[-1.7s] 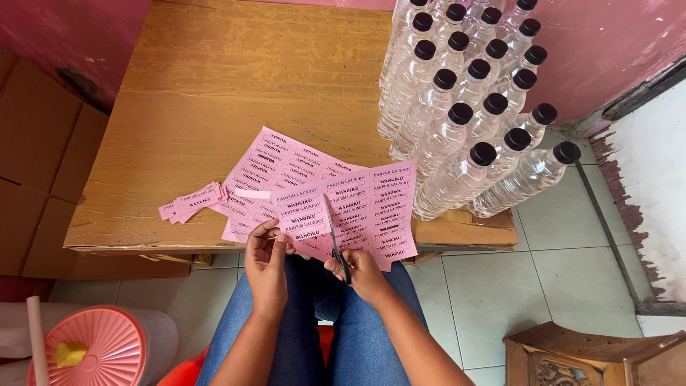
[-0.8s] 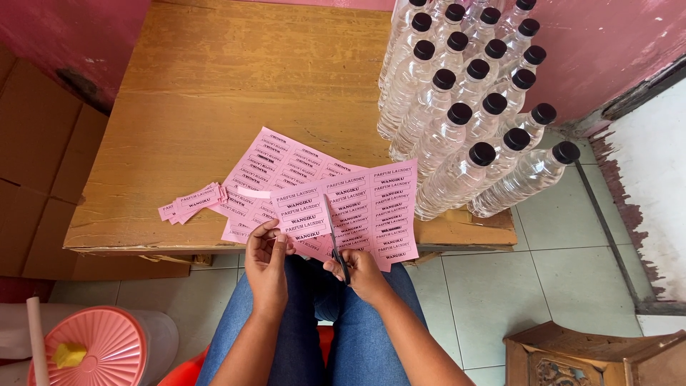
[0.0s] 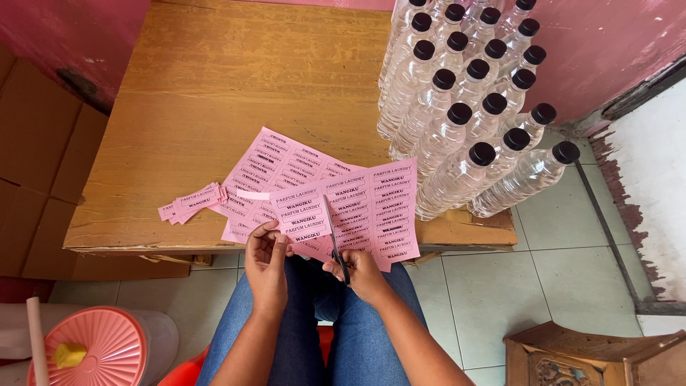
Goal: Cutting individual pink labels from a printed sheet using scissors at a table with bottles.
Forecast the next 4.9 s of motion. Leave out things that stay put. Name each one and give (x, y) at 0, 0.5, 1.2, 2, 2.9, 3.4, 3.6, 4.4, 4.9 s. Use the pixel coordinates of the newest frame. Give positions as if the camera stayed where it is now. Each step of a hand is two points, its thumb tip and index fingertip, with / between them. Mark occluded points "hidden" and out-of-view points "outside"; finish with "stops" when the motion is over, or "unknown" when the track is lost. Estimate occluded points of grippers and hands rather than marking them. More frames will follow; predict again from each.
black-handled scissors: (334, 248) (335, 248) (322, 255) (332, 241) (345, 248) (336, 254) (338, 255) (343, 251) (344, 252)
partly cut pink label sheet: (353, 216) (353, 215) (341, 221) (334, 222) (342, 250) (334, 256) stops
left hand: (283, 235)/(275, 223) (283, 235)/(275, 223) (275, 213)/(271, 213) (324, 168)/(310, 186) (339, 215)/(338, 208) (327, 203)/(325, 209) (325, 198)/(321, 206) (316, 219)/(321, 226) (318, 218)/(323, 226)
right hand: (321, 266)/(334, 273) (322, 265)/(334, 272) (309, 272)/(322, 281) (324, 250)/(323, 274) (334, 247)/(332, 268) (326, 256)/(328, 279) (327, 259)/(332, 281) (334, 260)/(336, 278) (335, 261)/(337, 277)

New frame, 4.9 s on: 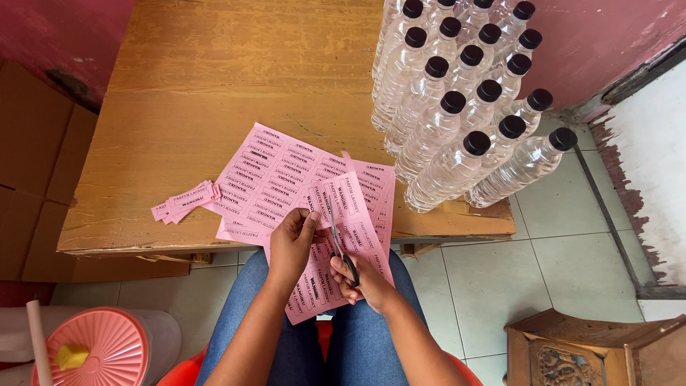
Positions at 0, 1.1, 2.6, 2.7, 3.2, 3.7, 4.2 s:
left hand: (313, 214)/(318, 222) (314, 221)/(299, 198) (310, 230)/(294, 204) stops
right hand: (331, 256)/(334, 272) (326, 259)/(333, 276) (323, 263)/(335, 279) stops

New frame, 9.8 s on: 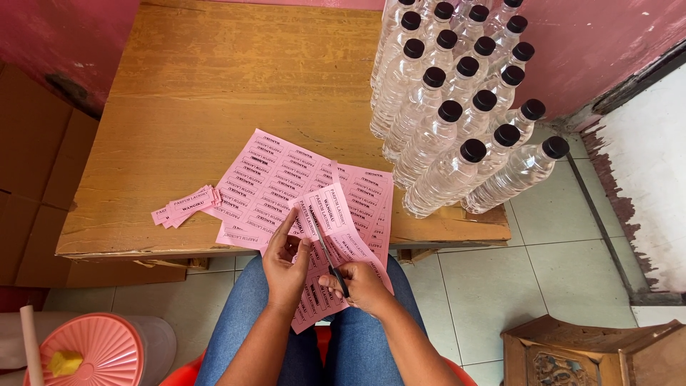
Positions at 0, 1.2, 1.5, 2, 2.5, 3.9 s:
left hand: (304, 244)/(290, 215) (315, 252)/(301, 221) (316, 250)/(303, 219) (318, 250)/(305, 218) stops
right hand: (319, 278)/(330, 288) (324, 270)/(335, 285) (322, 269)/(335, 280) stops

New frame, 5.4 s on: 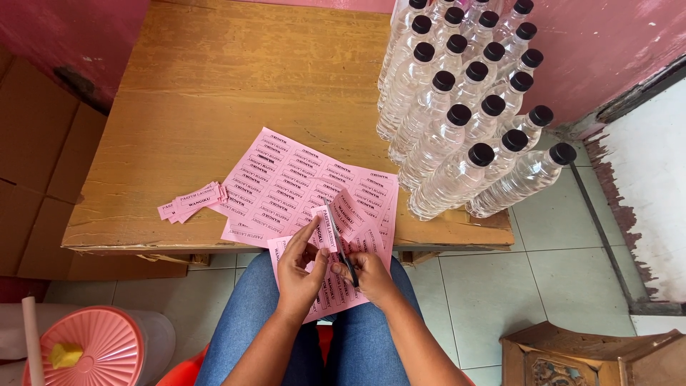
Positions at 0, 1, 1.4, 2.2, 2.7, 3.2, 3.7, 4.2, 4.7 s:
black-handled scissors: (342, 251) (343, 247) (342, 245) (351, 241) (348, 242) (348, 242) (355, 244) (365, 237) (369, 239)
partly cut pink label sheet: (331, 267) (331, 267) (331, 267) (331, 267) (331, 267) (331, 267) (331, 267) (337, 255) (342, 225)
small pink label: (324, 227) (212, 199) (194, 200) stops
left hand: (322, 253)/(313, 218) (250, 224)/(218, 204) (216, 216)/(180, 204) unknown
right hand: (329, 265)/(343, 276) (330, 259)/(343, 271) (332, 258)/(342, 271) (343, 249)/(341, 262) (341, 252)/(340, 264) (338, 253)/(339, 264) (345, 259)/(348, 267) (356, 252)/(350, 258) (352, 253)/(348, 253)

